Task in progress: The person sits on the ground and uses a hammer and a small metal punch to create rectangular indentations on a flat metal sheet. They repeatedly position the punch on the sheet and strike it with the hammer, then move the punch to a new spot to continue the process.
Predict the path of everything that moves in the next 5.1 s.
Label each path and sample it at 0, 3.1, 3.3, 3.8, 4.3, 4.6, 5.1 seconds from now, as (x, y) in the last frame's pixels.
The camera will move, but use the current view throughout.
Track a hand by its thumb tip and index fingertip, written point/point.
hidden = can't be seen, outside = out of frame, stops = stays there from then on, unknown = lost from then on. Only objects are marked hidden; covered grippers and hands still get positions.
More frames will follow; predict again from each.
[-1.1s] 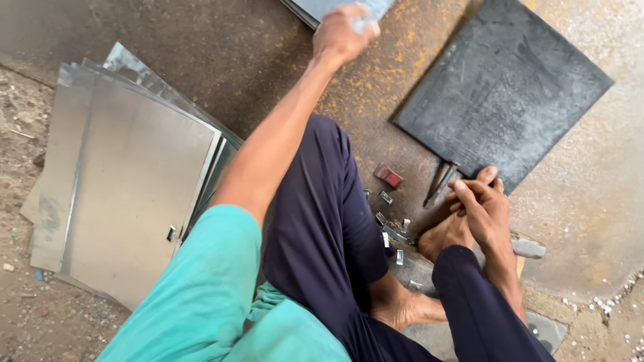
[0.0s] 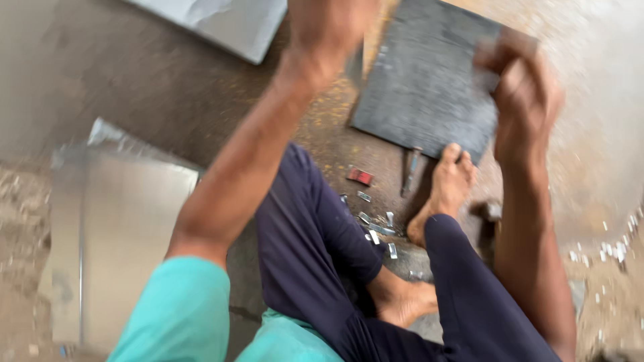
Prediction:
wooden-handled hammer: (492, 216) (527, 162) (557, 177) (538, 175) (524, 159) (535, 174) (489, 161)
narrow steel chisel: (411, 172) (411, 172) (411, 172) (411, 172) (411, 172) (411, 172) (417, 159)
wide red metal punch: (359, 177) hidden (452, 122) (458, 124) (468, 117) (428, 133) (380, 170)
right hand: (516, 82)/(500, 58) (541, 178)/(521, 201) (569, 189)/(537, 205) (550, 198)/(521, 216) (533, 184)/(516, 203) (545, 194)/(525, 211) (506, 181)/(500, 205)

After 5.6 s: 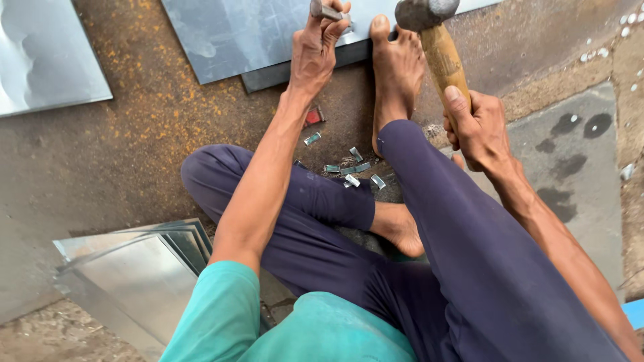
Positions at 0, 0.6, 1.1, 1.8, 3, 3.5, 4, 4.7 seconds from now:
wooden-handled hammer: (443, 60) (454, 59) (452, 60) (452, 78) (492, 110) (465, 93) stops
narrow steel chisel: (327, 13) (346, 28) (314, 30) (334, 34) (358, 91) stops
flat silver metal sheet: (302, 20) (302, 20) (302, 20) (302, 20) (302, 20) (302, 20) outside outside
small rectangular metal cutout: hidden hidden (346, 24) (346, 24) (325, 43) (331, 66) hidden hidden
left hand: (345, 23)/(339, 6) (351, 27)/(347, 13) (325, 33)/(321, 16) (337, 30)/(340, 20) (335, 39)/(319, 30) (323, 67)/(324, 55) (290, 72)/(307, 79) (209, 22)/(219, 5)
right hand: (450, 88)/(449, 120) (464, 94)/(452, 110) (459, 92)/(455, 116) (436, 105)/(439, 110) (495, 134)/(514, 122) (501, 123)/(518, 113) (444, 7)/(427, 18) outside

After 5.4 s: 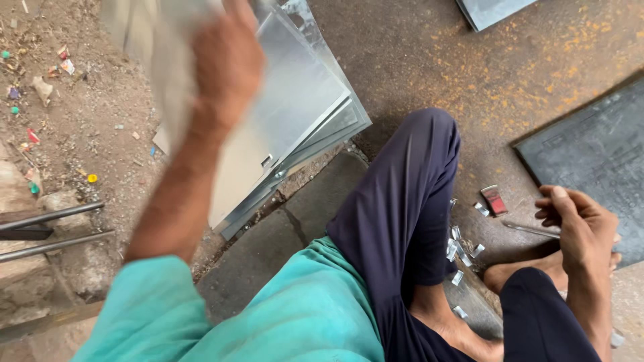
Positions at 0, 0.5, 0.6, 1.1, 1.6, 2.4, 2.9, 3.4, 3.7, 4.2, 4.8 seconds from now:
wide red metal punch: (494, 200) (494, 200) (494, 200) (494, 200) (494, 200) (494, 200) (494, 200) (501, 200) (505, 200) (563, 191) (546, 170)
flat silver metal sheet: (166, 55) (346, 89) stops
flat silver metal sheet: (493, 10) (493, 10) outside outside outside outside outside outside outside stops
left hand: (260, 49)/(249, 9) (484, 8)/outside (500, 3)/outside outside outside outside unknown
right hand: (552, 188)/(540, 187) (569, 199)/(555, 197) (574, 201)/(561, 199) (599, 201)/(583, 197) outside outside outside unknown

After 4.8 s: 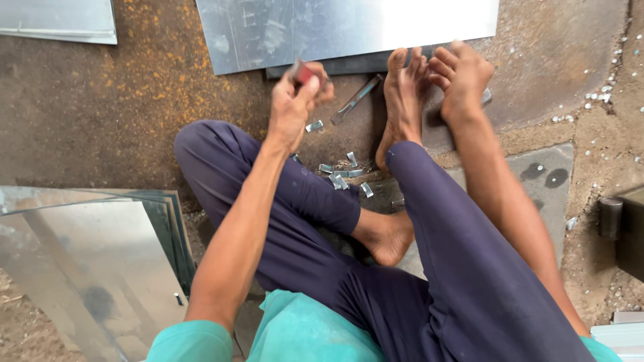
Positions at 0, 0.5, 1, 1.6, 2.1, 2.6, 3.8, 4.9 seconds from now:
wooden-handled hammer: (483, 101) (483, 101) (483, 101) (473, 134) (487, 125) (433, 86) (428, 75) (387, 61)
narrow steel chisel: (357, 98) (357, 98) (357, 98) (357, 98) (357, 98) (357, 98) (357, 98) (346, 149)
wide red metal punch: (303, 75) (327, 14) hidden hidden hidden hidden (352, 26) (295, 130)
left hand: (316, 80)/(323, 72) (337, 16)/(335, 9) (345, 16)/(347, 12) unknown
right hand: (451, 41)/(455, 40) (437, 54)/(431, 62) (354, 134)/(336, 96) (464, 167)/(494, 151) (484, 151)/(477, 161) (445, 112)/(434, 125) (429, 109)/(422, 135) (403, 96)/(415, 119)

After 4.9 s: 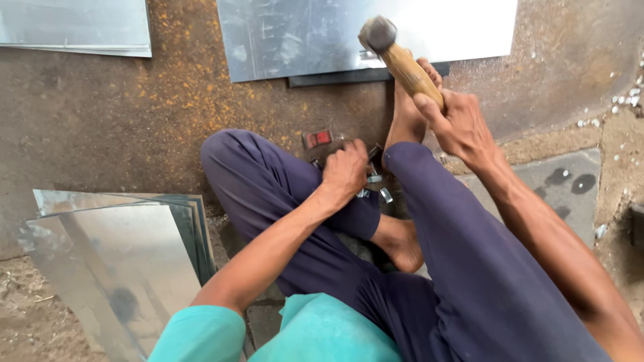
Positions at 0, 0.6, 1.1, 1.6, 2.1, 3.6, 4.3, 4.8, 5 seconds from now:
wooden-handled hammer: (406, 68) (461, 82) (485, 78) (468, 94) (458, 91) (492, 147) (502, 137) stops
narrow steel chisel: (369, 156) (375, 39) (377, 49) (354, 36) (361, 47) (378, 128) (404, 67) (392, 62) (388, 60)
left hand: (361, 166)/(355, 151) (379, 46)/(379, 36) (376, 53)/(382, 42) (357, 47)/(362, 34) (359, 54)/(363, 43) (362, 134)/(360, 128) (343, 44)/(344, 42) (344, 49)/(346, 48) (349, 42)/(354, 34)
right hand: (420, 100)/(435, 122) (467, 108)/(459, 140) (494, 117)/(475, 140) (473, 124)/(466, 142) (468, 123)/(461, 144) (488, 169)/(513, 174) (415, 74)/(403, 92) (402, 68)/(393, 77) (397, 62)/(388, 73)

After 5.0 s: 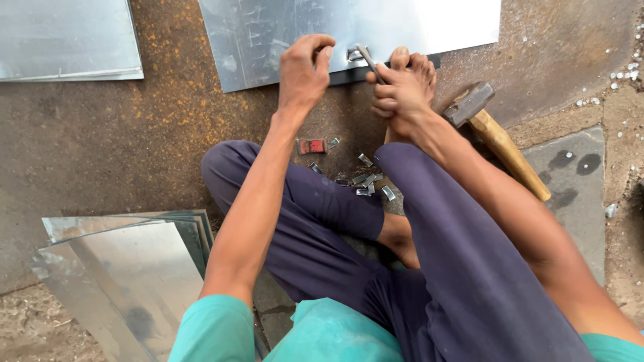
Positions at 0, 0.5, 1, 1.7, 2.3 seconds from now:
wooden-handled hammer: (494, 136) (494, 136) (494, 136) (490, 130) (507, 60)
narrow steel chisel: (371, 65) (400, 58) (395, 53) (369, 22) (374, 33)
left hand: (330, 51)/(333, 42) (367, 58)/(350, 45) (367, 55)/(359, 40) (370, 29)/(369, 21) (375, 31)/(377, 25)
right hand: (382, 64)/(374, 77) (402, 62)/(387, 83) (398, 65)/(399, 76) (491, 163)/(519, 158) (506, 86)/(471, 101)

